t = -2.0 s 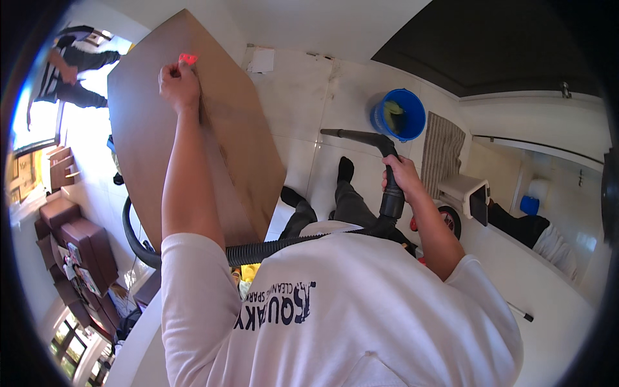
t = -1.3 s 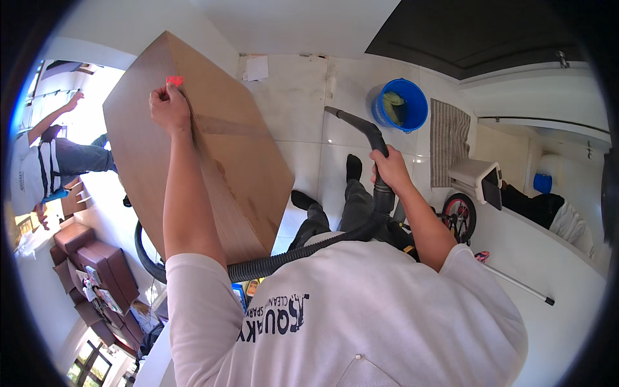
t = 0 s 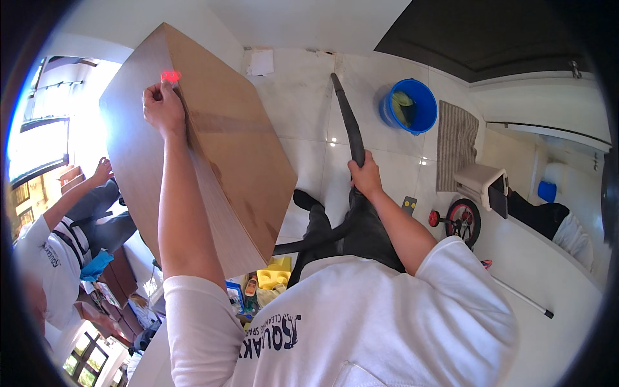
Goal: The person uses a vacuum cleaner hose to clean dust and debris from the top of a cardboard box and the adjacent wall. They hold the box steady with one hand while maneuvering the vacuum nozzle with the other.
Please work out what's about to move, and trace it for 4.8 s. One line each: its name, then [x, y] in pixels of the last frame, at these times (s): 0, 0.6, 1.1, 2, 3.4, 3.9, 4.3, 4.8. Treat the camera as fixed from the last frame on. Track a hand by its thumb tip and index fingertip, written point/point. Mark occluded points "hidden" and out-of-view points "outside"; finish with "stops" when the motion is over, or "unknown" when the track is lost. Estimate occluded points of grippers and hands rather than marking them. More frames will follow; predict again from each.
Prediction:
black vacuum hose with nozzle: [355, 138] [350, 118] [353, 107] [371, 93] [364, 74] [325, 88] [318, 82] [350, 109]
right hand: [352, 164]/[358, 158] [346, 137]/[353, 133] [349, 126]/[354, 125] [367, 113]/[369, 111] [368, 95]/[371, 96] [323, 112]/[329, 108] [318, 105]/[324, 101] [361, 135]/[364, 131]

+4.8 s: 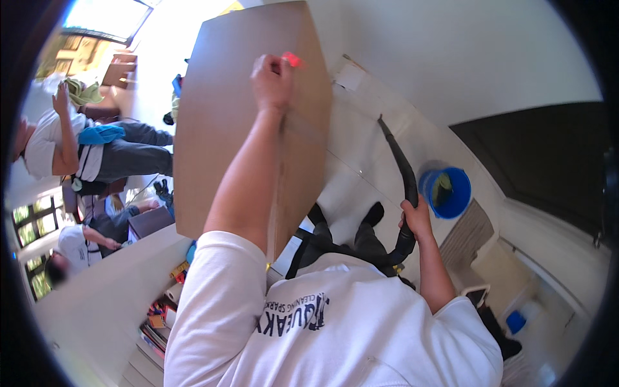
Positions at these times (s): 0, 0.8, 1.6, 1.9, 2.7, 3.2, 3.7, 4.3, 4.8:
black vacuum hose with nozzle: [407, 176] [400, 204] [399, 185] [401, 191] [390, 184] [364, 178] [374, 166] [367, 152] [388, 138]
small red plastic piece: [291, 60] [278, 68] [298, 63] [295, 64] [293, 62] [300, 58] [301, 53] [303, 59] [300, 60]
left hand: [288, 61]/[281, 67] [272, 68]/[268, 75] [294, 63]/[287, 69] [290, 64]/[286, 70] [288, 62]/[282, 67] [296, 60]/[294, 65] [301, 58]/[299, 61] [301, 61]/[297, 66] [295, 62]/[290, 66]
right hand: [403, 202]/[406, 200] [392, 233]/[396, 227] [393, 213]/[396, 212] [397, 223]/[401, 221] [384, 215]/[388, 214] [363, 207]/[368, 205] [369, 176]/[372, 174] [366, 179]/[372, 180] [383, 159]/[387, 163]

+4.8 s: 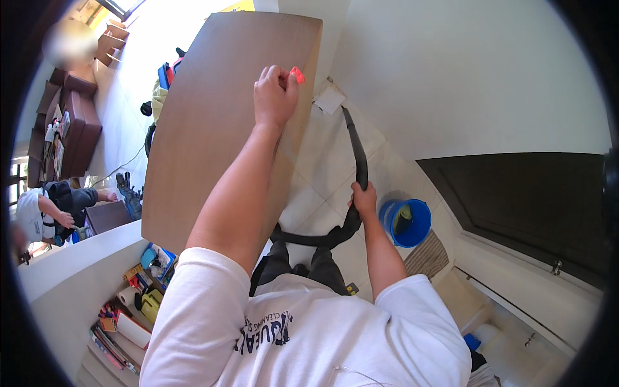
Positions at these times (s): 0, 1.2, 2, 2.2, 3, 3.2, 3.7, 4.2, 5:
black vacuum hose with nozzle: [361, 164] [354, 180] [384, 225] [397, 230] [403, 225] [389, 207] [362, 196] [373, 159] [346, 191]
small red plastic piece: [298, 75] [296, 75] [275, 77] [306, 116] [260, 88] [245, 103] [247, 105] [254, 102] [260, 102]
left hand: [292, 76]/[287, 80] [291, 75]/[285, 79] [272, 75]/[265, 80] [305, 114]/[298, 114] [265, 86]/[264, 84] [253, 100]/[254, 97] [255, 102]/[254, 100] [262, 101]/[260, 100] [267, 101]/[266, 99]
right hand: [353, 184]/[356, 188] [347, 205]/[350, 207] [378, 255]/[378, 252] [390, 270]/[391, 263] [393, 250]/[394, 249] [381, 226]/[382, 226] [355, 219]/[358, 222] [367, 175]/[369, 179] [341, 208]/[345, 211]

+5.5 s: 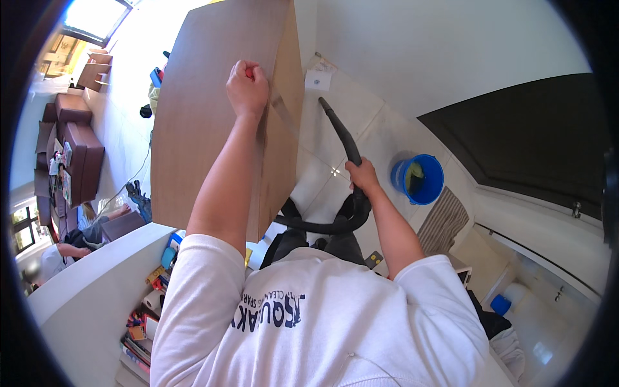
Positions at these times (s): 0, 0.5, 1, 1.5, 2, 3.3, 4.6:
black vacuum hose with nozzle: [350, 147] [351, 176] [347, 162] [350, 169] [348, 161] [258, 226] [328, 163]
left hand: [256, 68]/[255, 67] [256, 67]/[256, 68] [263, 68]/[261, 67] [260, 69]/[257, 69] [262, 68]/[260, 68] [286, 58]/[283, 59] [272, 67]/[273, 64]
right hand: [348, 165]/[353, 167] [355, 196]/[359, 198] [360, 187]/[363, 186] [366, 188]/[369, 187] [361, 179]/[367, 179] [326, 163]/[334, 165] [330, 177]/[337, 178]

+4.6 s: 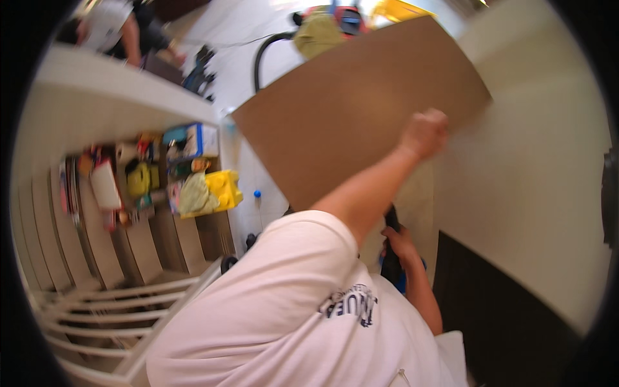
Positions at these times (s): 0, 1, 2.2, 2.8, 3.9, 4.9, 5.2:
black vacuum hose with nozzle: [392, 219] [462, 218] [412, 213] [413, 210] [455, 189] [448, 195] [445, 198]
white envelope and printed paper: [419, 140] [419, 140] [414, 137] [413, 142] [483, 101] [412, 80] [411, 79]
left hand: [441, 129]/[443, 128] [438, 124]/[440, 116] [404, 137]/[402, 126] [406, 137]/[403, 126] [452, 120]/[445, 122] [387, 91]/[371, 90] [386, 89]/[370, 88]
right hand: [384, 230]/[385, 233] [454, 227]/[448, 231] [412, 281]/[403, 283] [413, 277]/[406, 278] [446, 200]/[443, 203] [442, 204]/[437, 212] [437, 207]/[433, 212]

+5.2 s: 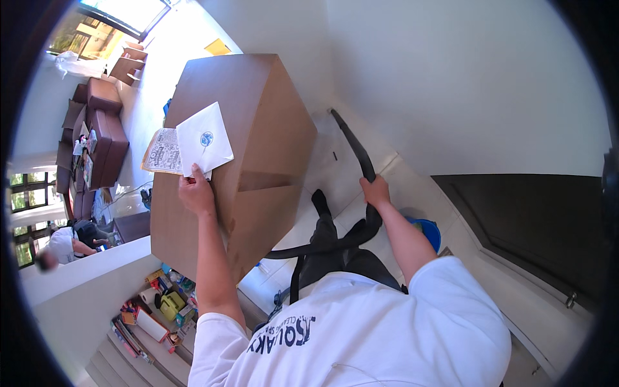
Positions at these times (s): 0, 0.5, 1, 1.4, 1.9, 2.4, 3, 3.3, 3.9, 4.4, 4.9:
black vacuum hose with nozzle: [366, 164] [352, 176] [346, 147] [368, 184] [366, 221] [366, 247] [367, 237] [366, 230] [355, 209] [357, 195] [364, 224]
white envelope and printed paper: [193, 144] [192, 144] [193, 141] [205, 138] [207, 137] [209, 138] [208, 136] [210, 136] [210, 136] [208, 137] [200, 161]
left hand: [195, 164]/[193, 169] [194, 166]/[190, 171] [194, 164]/[191, 169] [203, 160]/[199, 163] [209, 157]/[207, 162] [211, 156]/[208, 161] [210, 156]/[209, 161] [210, 155]/[208, 159] [210, 156]/[208, 161] [211, 155]/[211, 166] [169, 185]/[171, 184]
right hand: [362, 180]/[367, 185] [345, 196]/[355, 197] [339, 165]/[347, 168] [359, 197]/[362, 203] [354, 245]/[359, 246] [348, 276]/[353, 276] [352, 262]/[356, 263] [350, 255]/[355, 255] [342, 232]/[348, 234] [347, 219]/[352, 222] [351, 267]/[356, 265]

